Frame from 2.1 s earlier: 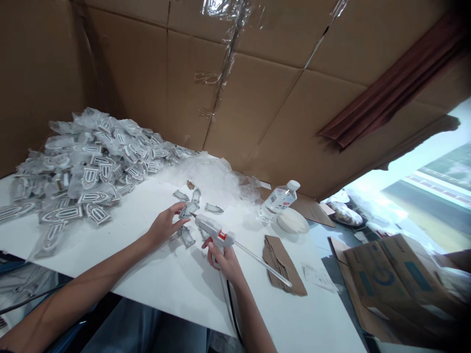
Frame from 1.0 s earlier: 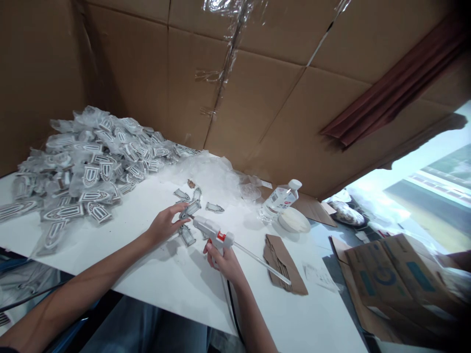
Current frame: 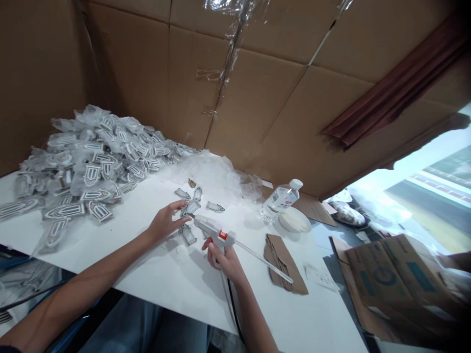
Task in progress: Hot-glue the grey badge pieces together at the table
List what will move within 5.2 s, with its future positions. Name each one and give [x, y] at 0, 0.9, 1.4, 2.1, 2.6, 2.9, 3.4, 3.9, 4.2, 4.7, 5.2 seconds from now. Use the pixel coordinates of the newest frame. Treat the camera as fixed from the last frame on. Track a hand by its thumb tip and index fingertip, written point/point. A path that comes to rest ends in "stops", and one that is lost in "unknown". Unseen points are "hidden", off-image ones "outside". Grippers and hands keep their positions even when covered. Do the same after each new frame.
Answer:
grey badge piece: [189, 209] [167, 221] [168, 225] stops
grey badge piece: hidden [177, 207] [180, 205] [186, 216] [186, 217] [186, 217] [186, 216] [186, 212] [189, 213] [191, 215] [192, 215]
left hand: [188, 219]/[183, 204] [174, 220]/[171, 205] [177, 211]/[177, 202] [183, 220]/[185, 220] [183, 221]/[184, 222] [183, 221]/[185, 218] [182, 220]/[185, 216] [181, 218]/[185, 210] [182, 219]/[181, 209] [183, 223]/[183, 212] [183, 223]/[184, 213]

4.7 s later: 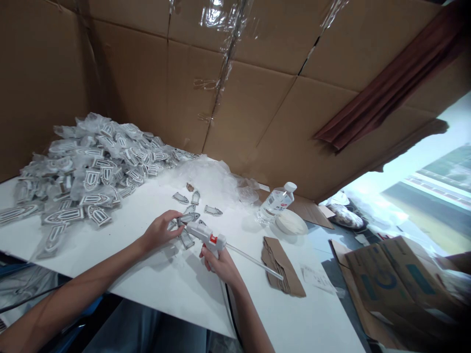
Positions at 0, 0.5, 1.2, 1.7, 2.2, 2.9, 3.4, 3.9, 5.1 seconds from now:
white hot glue gun: [207, 236] [207, 237] [207, 237] [206, 238] [214, 231] [216, 230] [215, 231] [213, 230] [207, 233]
grey badge piece: [188, 218] [189, 218] [189, 218] [189, 218] [170, 208] [173, 209] stops
grey badge piece: [180, 198] [180, 198] [180, 198] [180, 198] [180, 198] [183, 200] [176, 201] [183, 218] [181, 221]
left hand: [181, 226]/[180, 215] [181, 227]/[181, 216] [181, 226]/[180, 216] [181, 226]/[181, 215] [169, 212]/[165, 196] [180, 202]/[184, 193] [175, 205]/[179, 200] [177, 223]/[185, 219] [178, 226]/[180, 216]
right hand: [202, 247]/[202, 255] [203, 247]/[205, 258] [202, 247]/[204, 255] [201, 248]/[202, 257] [209, 240]/[204, 247] [211, 239]/[206, 246] [210, 239]/[205, 246] [208, 240]/[204, 246] [203, 242]/[202, 251]

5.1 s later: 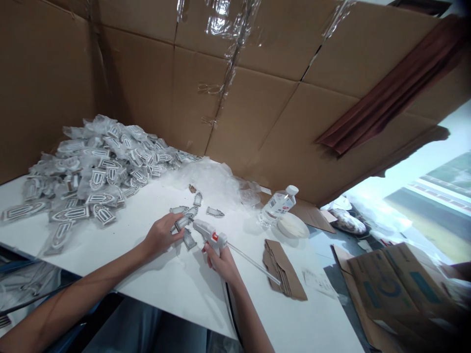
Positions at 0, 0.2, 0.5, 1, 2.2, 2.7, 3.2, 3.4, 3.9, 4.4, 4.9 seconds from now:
white hot glue gun: [210, 234] [209, 235] [208, 236] [209, 235] [208, 239] [208, 240] [208, 239] [207, 239] [206, 240] [221, 229] [225, 227]
grey badge piece: [185, 222] [184, 222] [184, 221] [185, 220] [188, 220] [188, 221] [189, 221] [188, 221] [188, 220] [162, 204] [162, 209]
left hand: [181, 226]/[184, 217] [181, 226]/[184, 217] [181, 226]/[183, 218] [182, 226]/[182, 218] [181, 228]/[181, 220] [181, 229]/[180, 223] [181, 230]/[180, 223] [181, 229]/[180, 223] [181, 228]/[180, 222] [162, 208]/[160, 196] [188, 218]/[189, 206]

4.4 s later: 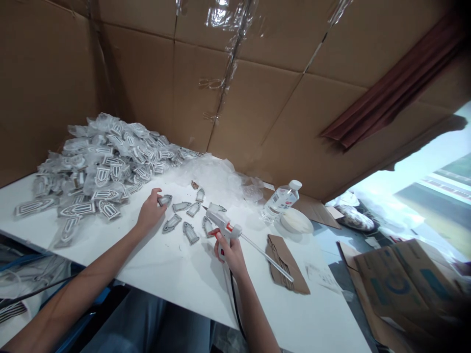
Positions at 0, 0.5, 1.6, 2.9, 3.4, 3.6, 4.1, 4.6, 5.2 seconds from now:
white hot glue gun: [223, 224] [227, 222] [227, 221] [209, 231] [210, 231] [211, 231] [212, 231] [211, 235] [212, 236]
grey badge piece: [194, 209] [194, 209] [192, 214] [187, 217] [187, 217] [187, 215] [187, 211] stops
left hand: [165, 204]/[163, 193] [191, 213]/[191, 202] [188, 220]/[192, 218] [187, 220]/[187, 210] [188, 220]/[187, 212] [188, 219]/[187, 211] [186, 217]/[186, 206] [187, 224]/[184, 216] [187, 224]/[184, 217]
right hand: [217, 232]/[210, 234] [222, 229]/[214, 231] [221, 230]/[213, 232] [205, 239]/[206, 247] unknown

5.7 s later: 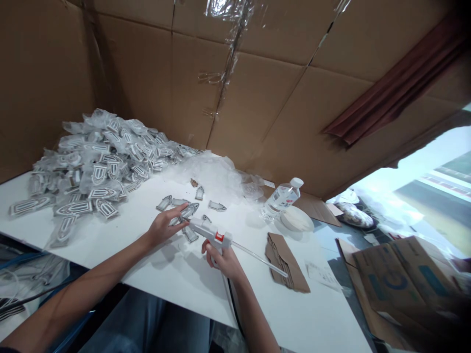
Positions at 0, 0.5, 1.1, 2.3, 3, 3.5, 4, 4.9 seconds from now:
white hot glue gun: [211, 235] [210, 235] [235, 221] [240, 221] [225, 222] [221, 225] [218, 226] [216, 227]
grey badge piece: [207, 222] [207, 222] [207, 222] [210, 230] [193, 212] stops
left hand: [186, 224]/[182, 216] [185, 222]/[182, 213] [197, 218]/[195, 204] [211, 241]/[215, 229] [193, 224]/[190, 201] [192, 225]/[193, 216] [193, 227]/[195, 222] [192, 228]/[183, 216]
right hand: [207, 244]/[204, 253] [205, 245]/[203, 252] [229, 228]/[219, 231] [234, 226]/[223, 229] [219, 231]/[212, 235] [214, 233]/[208, 238] [212, 234]/[207, 241] [210, 236]/[210, 246]

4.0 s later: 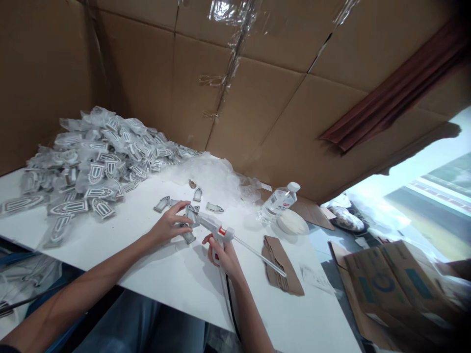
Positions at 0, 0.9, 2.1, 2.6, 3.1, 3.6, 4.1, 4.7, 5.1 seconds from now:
grey badge piece: [191, 217] [190, 216] [186, 207] stops
left hand: [190, 229]/[193, 224] [190, 229]/[181, 218] [185, 218]/[178, 211] [184, 218]/[179, 213] [184, 217]/[179, 213] [185, 217]/[177, 211] [185, 217]/[175, 209] [184, 218]/[179, 214] [184, 218]/[178, 215]

